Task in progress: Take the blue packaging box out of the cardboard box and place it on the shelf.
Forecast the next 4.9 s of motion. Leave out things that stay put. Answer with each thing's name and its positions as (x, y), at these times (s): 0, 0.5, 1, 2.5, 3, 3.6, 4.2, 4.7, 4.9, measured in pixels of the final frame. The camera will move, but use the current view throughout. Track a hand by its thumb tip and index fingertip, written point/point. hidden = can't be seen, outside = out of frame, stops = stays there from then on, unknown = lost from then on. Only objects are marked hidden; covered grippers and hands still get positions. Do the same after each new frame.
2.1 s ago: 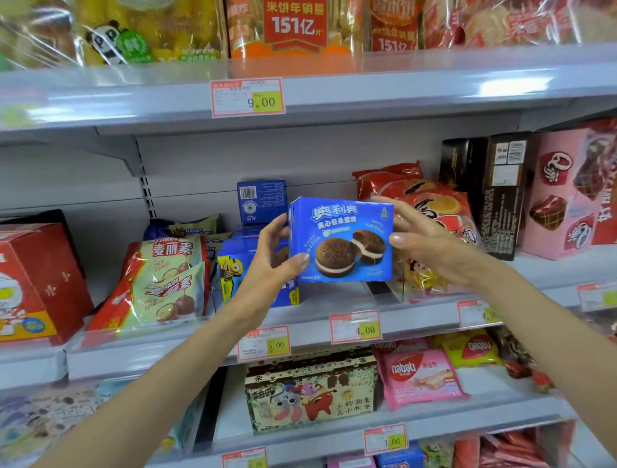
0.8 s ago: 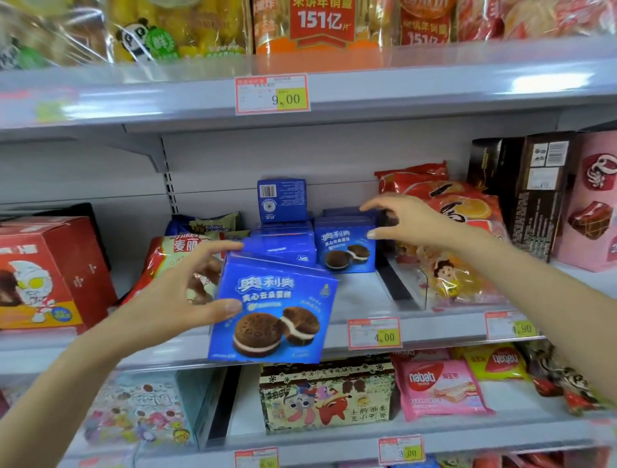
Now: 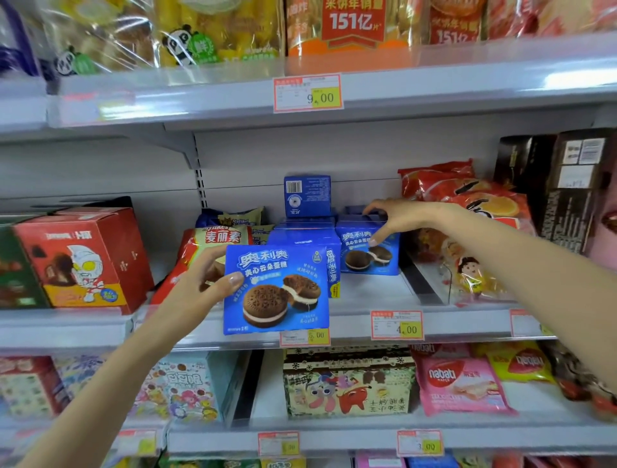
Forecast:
blue Oreo box with white-cream cakes: (368, 246) (398, 262) (400, 266) (371, 186) (369, 181) stops
blue Oreo box with white-cream cakes: (277, 288) (268, 276) (258, 262) (240, 232) (225, 202) (190, 214) (215, 195) (247, 188) (276, 179)
blue Oreo box with pink-cream cakes: (308, 196) (308, 196) (308, 196) (308, 196) (308, 196) (299, 201) (302, 202) (331, 184) (362, 173)
right hand: (366, 243)/(362, 215) (411, 265)/(384, 231) (410, 265)/(377, 231) (377, 187)/(368, 152) (283, 176)/(308, 158) (320, 187)/(307, 178) (300, 164)/(327, 176) (348, 185)/(348, 182) (381, 192)/(378, 178)

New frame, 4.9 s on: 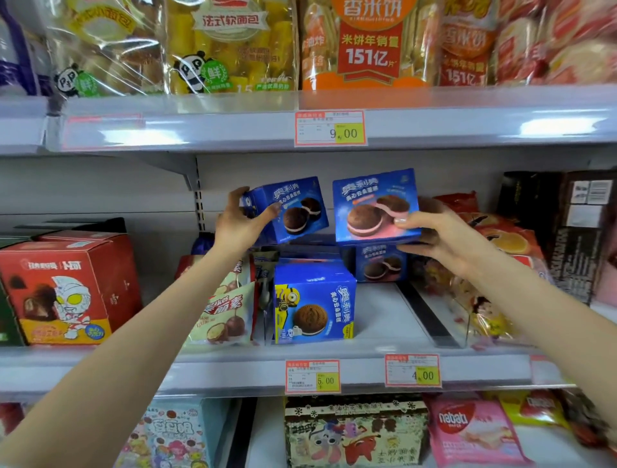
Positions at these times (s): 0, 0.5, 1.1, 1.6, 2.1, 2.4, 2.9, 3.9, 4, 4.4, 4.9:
blue Oreo box with white-cream cakes: (287, 210) (311, 228) (278, 221) (292, 208) (371, 210) (402, 226) (411, 227) stops
blue Oreo box with white-cream cakes: (314, 302) (314, 302) (314, 302) (314, 302) (314, 302) (314, 302) (314, 302) (348, 269) (350, 272) (346, 214) (421, 215)
blue Oreo box with pink-cream cakes: (376, 206) (405, 254) (390, 276) (386, 276) (395, 274) (404, 282) stops
blue Oreo box with pink-cream cakes: hidden hidden (313, 253) (313, 253) (313, 253) (313, 253) (313, 253) (313, 253) (313, 253) (313, 253) (309, 278)
left hand: (278, 203)/(249, 189) (299, 224)/(272, 194) (265, 215)/(234, 185) (271, 201)/(243, 177) (353, 205)/(330, 179) (380, 225)/(367, 196) (340, 218)/(330, 206) (298, 234)/(318, 278) (308, 232)/(330, 276) (312, 216)/(324, 227) (311, 272)/(300, 242)
right hand: (395, 226)/(391, 211) (411, 267)/(429, 221) (396, 275)/(391, 231) (384, 263)/(376, 244) (403, 258)/(398, 242) (429, 267)/(426, 265) (391, 284)/(376, 267) (375, 293)/(372, 273) (378, 292)/(370, 281) (385, 246)/(402, 222) (435, 215)/(454, 180)

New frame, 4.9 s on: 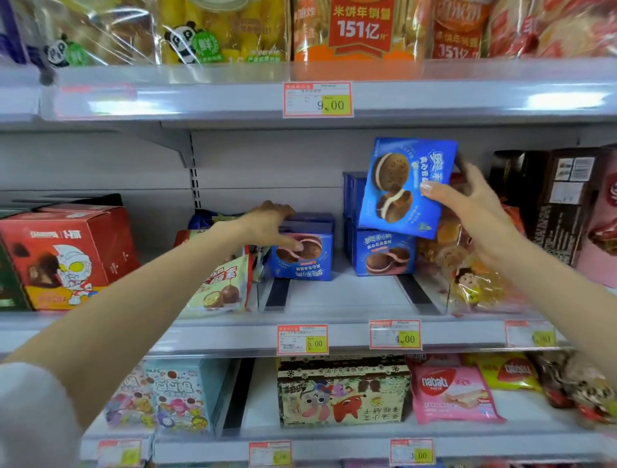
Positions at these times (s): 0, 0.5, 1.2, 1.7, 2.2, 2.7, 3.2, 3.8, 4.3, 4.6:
blue Oreo box with white-cream cakes: (406, 188) (433, 216) (445, 218) (477, 226) (456, 210) (392, 211) (394, 211) stops
blue Oreo box with pink-cream cakes: (301, 252) (304, 255) (337, 265) (353, 238) (396, 267) stops
blue Oreo box with chocolate-cream cakes: (310, 218) (310, 218) (310, 218) (310, 218) (310, 218) (310, 218) (310, 218) (324, 233) (315, 234) (317, 239)
left hand: (303, 246)/(292, 218) (314, 256)/(305, 220) (327, 267)/(305, 219) (358, 221)/(355, 197) (383, 263)/(373, 248) (377, 256)/(350, 234) (381, 251)/(349, 235) (321, 228)/(311, 203) (311, 244)/(296, 217) (313, 243)/(302, 222)
right hand: (417, 186)/(439, 155) (446, 209)/(467, 165) (463, 211)/(480, 169) (481, 221)/(499, 168) (466, 202)/(456, 149) (393, 213)/(371, 176) (412, 237)/(439, 175) (436, 240)/(434, 224) (402, 269)/(398, 270) (398, 269)/(394, 268)

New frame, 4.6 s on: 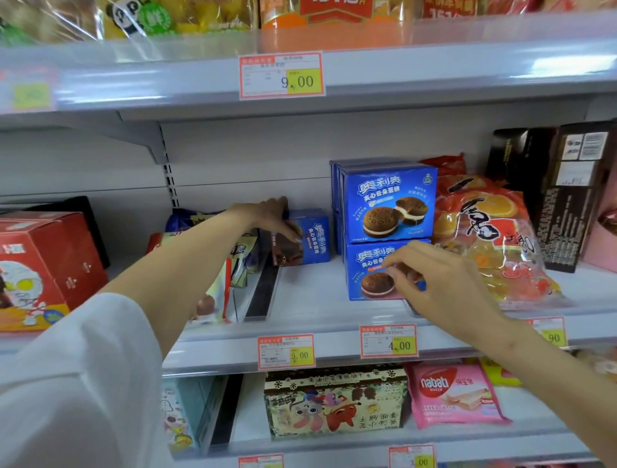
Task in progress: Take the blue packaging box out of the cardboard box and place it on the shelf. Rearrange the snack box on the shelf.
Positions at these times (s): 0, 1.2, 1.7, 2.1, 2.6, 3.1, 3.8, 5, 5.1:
blue Oreo box with chocolate-cream cakes: (300, 238) (266, 239) (254, 196) (285, 253) (308, 269) stops
brown-edged fox and rabbit biscuit box: (335, 406) (335, 406) (335, 406) (335, 406) (335, 406) (335, 406) (336, 407) (372, 453) outside
left hand: (300, 241)/(288, 217) (239, 205)/(268, 238) (256, 210)/(238, 178) (277, 250)/(284, 219) (304, 262)/(309, 235) (319, 235)/(316, 193) (298, 420)/(277, 389) outside/(316, 461) outside
right hand: (390, 269)/(385, 268) (291, 260)/(324, 182) (329, 251)/(328, 215) (408, 244)/(395, 231) (411, 244)/(430, 213) (427, 247)/(438, 220) (378, 401)/(380, 366) outside/(420, 409) (419, 465)/(441, 389)

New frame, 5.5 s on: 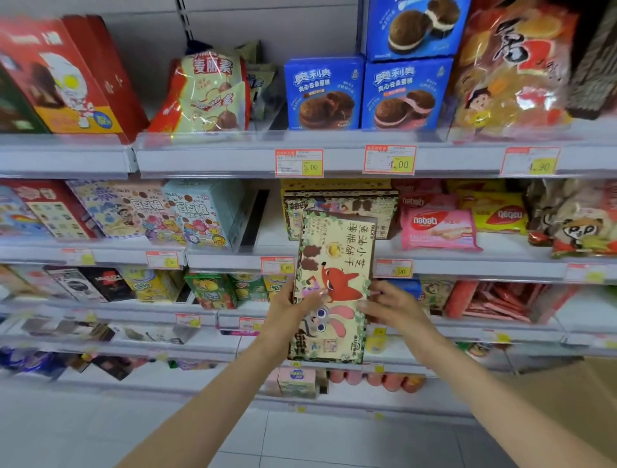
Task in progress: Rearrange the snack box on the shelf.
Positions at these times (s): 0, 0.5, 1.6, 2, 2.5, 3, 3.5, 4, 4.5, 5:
brown-edged fox and rabbit biscuit box: (333, 288) (318, 280) (322, 301) (301, 296) (291, 298) (309, 292) (306, 285) (268, 298) (250, 317) (265, 317)
brown-edged fox and rabbit biscuit box: (340, 210) (340, 210) (333, 219) (397, 206) (375, 281) (350, 287) (315, 292) (274, 308) (254, 327) (264, 330)
yellow fox and rabbit biscuit box: (335, 185) (335, 185) (335, 185) (335, 185) (335, 185) (335, 185) (335, 185) (327, 207) (336, 216) (355, 227)
left hand: (323, 288)/(296, 270) (284, 286)/(271, 265) (269, 311)/(269, 287) (263, 313)/(259, 291) (275, 325)/(272, 315) (284, 305)/(274, 294) (271, 299)/(261, 284) (238, 306)/(233, 292) (213, 329)/(216, 309) (224, 331)/(224, 295)
right hand: (357, 306)/(358, 291) (343, 260)/(333, 238) (359, 242)/(368, 219) (404, 243)/(406, 230) (375, 307)/(389, 300) (355, 317)/(396, 290) (362, 290)/(369, 275) (336, 220)/(344, 184) (335, 228)/(337, 206) (349, 259)/(359, 247)

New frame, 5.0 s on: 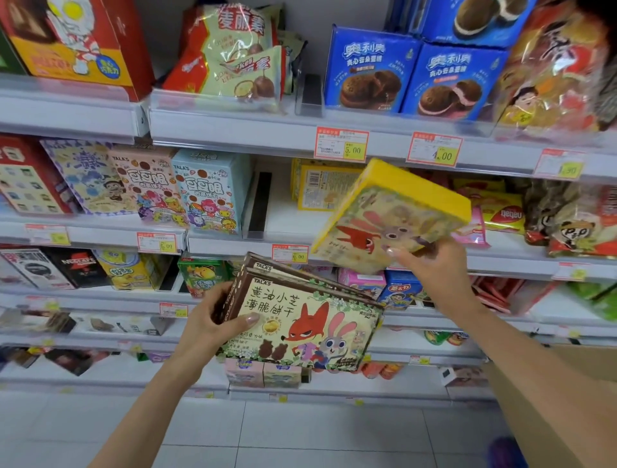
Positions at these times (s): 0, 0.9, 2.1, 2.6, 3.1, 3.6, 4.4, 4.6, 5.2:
brown-edged fox and rabbit biscuit box: (299, 310) (291, 319) (274, 319) (288, 312) (267, 321) (288, 303) (297, 310) (302, 308) (350, 283)
brown-edged fox and rabbit biscuit box: (301, 323) (296, 326) (279, 335) (294, 316) (274, 332) (292, 313) (302, 321) (309, 318) (358, 289)
yellow fox and rabbit biscuit box: (390, 218) (413, 238) (346, 309) (378, 290) (346, 198) (339, 200) (353, 210) stops
yellow fox and rabbit biscuit box: (337, 187) (337, 187) (337, 187) (337, 187) (337, 187) (337, 187) (364, 171) (375, 177) (549, 197)
left hand: (262, 325)/(248, 285) (248, 321)/(248, 303) (280, 307)/(279, 310) (255, 305)/(248, 302) (242, 323)/(229, 307) (260, 312)/(247, 282) (271, 324)/(255, 291) (276, 315)/(262, 288) (323, 270)/(315, 275)
right hand: (386, 250)/(397, 238) (429, 260)/(443, 273) (393, 317)/(381, 296) (419, 288)/(414, 271) (388, 224)/(401, 208) (397, 216)/(399, 193) (402, 176)/(406, 163) (405, 189)/(403, 179) (509, 239)/(523, 218)

